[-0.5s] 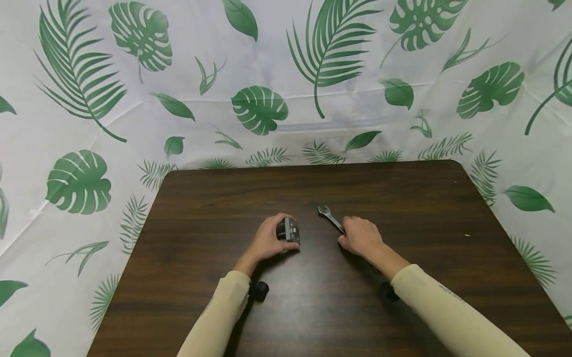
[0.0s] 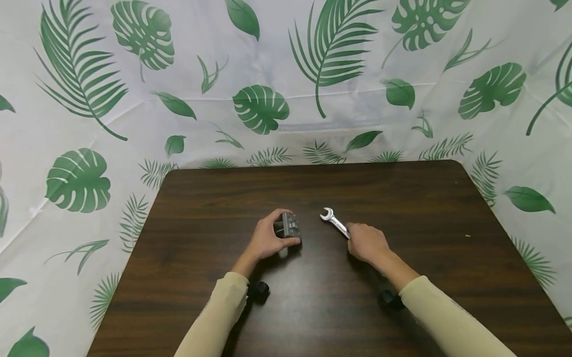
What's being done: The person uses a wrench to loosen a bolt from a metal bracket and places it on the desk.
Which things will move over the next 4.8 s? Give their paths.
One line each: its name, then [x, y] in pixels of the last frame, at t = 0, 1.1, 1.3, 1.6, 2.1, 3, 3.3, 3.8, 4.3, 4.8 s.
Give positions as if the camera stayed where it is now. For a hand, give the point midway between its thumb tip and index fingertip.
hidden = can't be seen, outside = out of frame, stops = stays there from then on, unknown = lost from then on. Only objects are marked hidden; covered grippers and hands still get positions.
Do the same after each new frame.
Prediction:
silver combination wrench: [352, 238] [339, 239] [336, 241] [329, 247] [322, 255] [335, 234] [339, 227] [343, 216] [344, 219] [346, 229]
square metal bracket with bolt: [290, 227] [287, 211] [286, 209] [286, 207] [289, 206] [292, 207] [294, 210] [296, 215] [294, 215] [288, 210]
left hand: [299, 228] [296, 211] [296, 210] [296, 207] [297, 203] [303, 206] [304, 211] [306, 216] [305, 215] [298, 210]
right hand: [351, 237] [327, 236] [323, 238] [317, 239] [308, 241] [319, 231] [320, 225] [324, 220] [326, 222] [327, 229]

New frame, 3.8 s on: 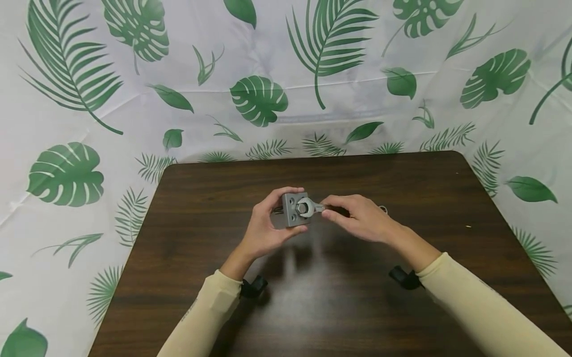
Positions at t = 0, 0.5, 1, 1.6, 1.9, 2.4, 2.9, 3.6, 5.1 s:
silver combination wrench: [343, 209] [344, 213] [346, 223] [329, 247] [325, 248] [332, 233] [336, 216] [332, 201] [335, 251]
square metal bracket with bolt: [295, 209] [293, 209] [287, 204] [288, 202] [289, 202] [291, 203] [292, 205] [294, 210] [285, 200]
left hand: [306, 210] [304, 209] [298, 204] [298, 202] [300, 203] [301, 204] [300, 205] [303, 209] [295, 200]
right hand: [323, 213] [325, 215] [327, 223] [310, 236] [310, 238] [314, 224] [312, 212] [314, 206] [312, 234]

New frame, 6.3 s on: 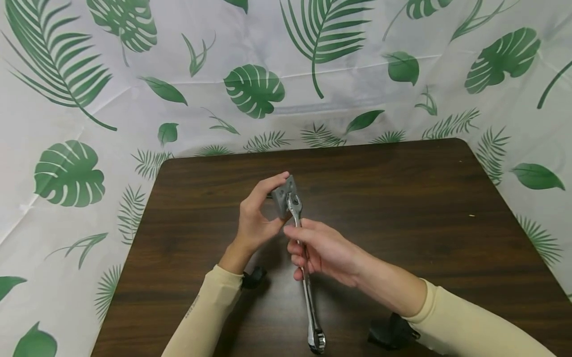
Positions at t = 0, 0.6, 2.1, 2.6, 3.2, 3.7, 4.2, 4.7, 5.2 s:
silver combination wrench: [305, 266] [309, 257] [349, 196] [349, 192] [344, 216] [327, 243] [313, 258] [313, 257] [335, 224]
right hand: [288, 231] [293, 224] [317, 203] [317, 202] [316, 212] [305, 223] [295, 224] [295, 222] [305, 214]

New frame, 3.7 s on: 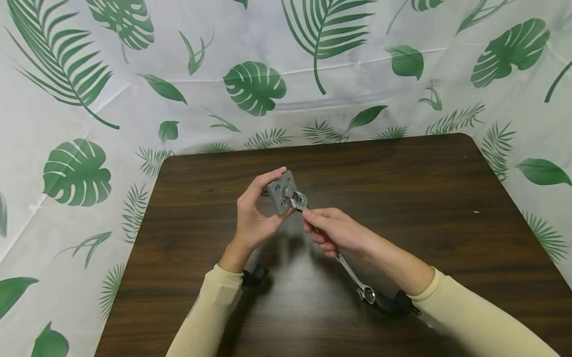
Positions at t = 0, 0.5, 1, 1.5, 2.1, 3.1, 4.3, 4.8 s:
silver combination wrench: [330, 244] [316, 259] [316, 259] [338, 224] [357, 189] [335, 230] [329, 231] [339, 206]
square metal bracket with bolt: [282, 191] [286, 193] [286, 192] [285, 195] [287, 203] [284, 196] [281, 195] [285, 199]
left hand: [291, 190] [289, 191] [289, 191] [294, 195] [297, 201] [293, 195] [290, 194] [295, 199]
right hand: [308, 223] [298, 225] [298, 223] [308, 214] [319, 203] [310, 218] [305, 215] [313, 210]

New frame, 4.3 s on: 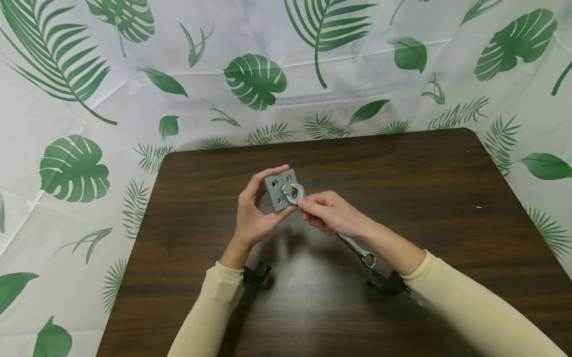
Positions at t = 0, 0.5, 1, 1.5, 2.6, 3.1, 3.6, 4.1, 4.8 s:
silver combination wrench: [330, 226] [340, 201] [342, 182] [344, 186] [341, 228] [325, 243] [316, 246] [304, 249] [290, 254]
square metal bracket with bolt: [282, 189] [286, 194] [291, 199] [288, 196] [277, 185] [279, 185] [279, 184] stops
left hand: [291, 189] [296, 194] [301, 199] [298, 197] [285, 186] [285, 184] stops
right hand: [306, 211] [314, 205] [318, 200] [321, 195] [319, 211] [306, 218] [299, 216] [291, 214] [284, 215]

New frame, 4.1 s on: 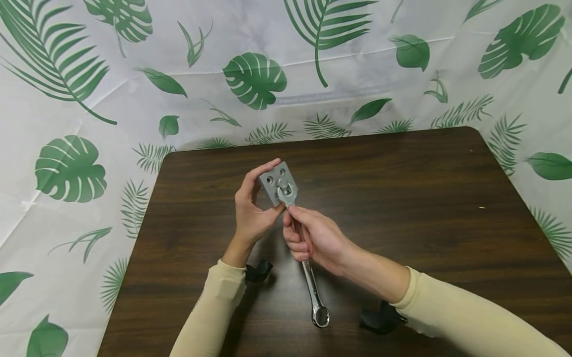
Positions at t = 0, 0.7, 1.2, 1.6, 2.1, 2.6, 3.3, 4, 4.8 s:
silver combination wrench: [303, 251] [289, 255] [285, 254] [303, 243] [315, 231] [317, 216] [325, 197] [335, 179] [338, 193]
square metal bracket with bolt: [278, 183] [280, 181] [278, 181] [275, 182] [279, 186] [276, 184] [278, 179] [283, 172] [278, 167]
left hand: [283, 182] [284, 181] [282, 180] [282, 181] [287, 185] [285, 184] [285, 178] [290, 172] [286, 168]
right hand: [290, 215] [282, 216] [281, 216] [290, 213] [297, 206] [299, 204] [309, 193] [318, 180] [321, 190]

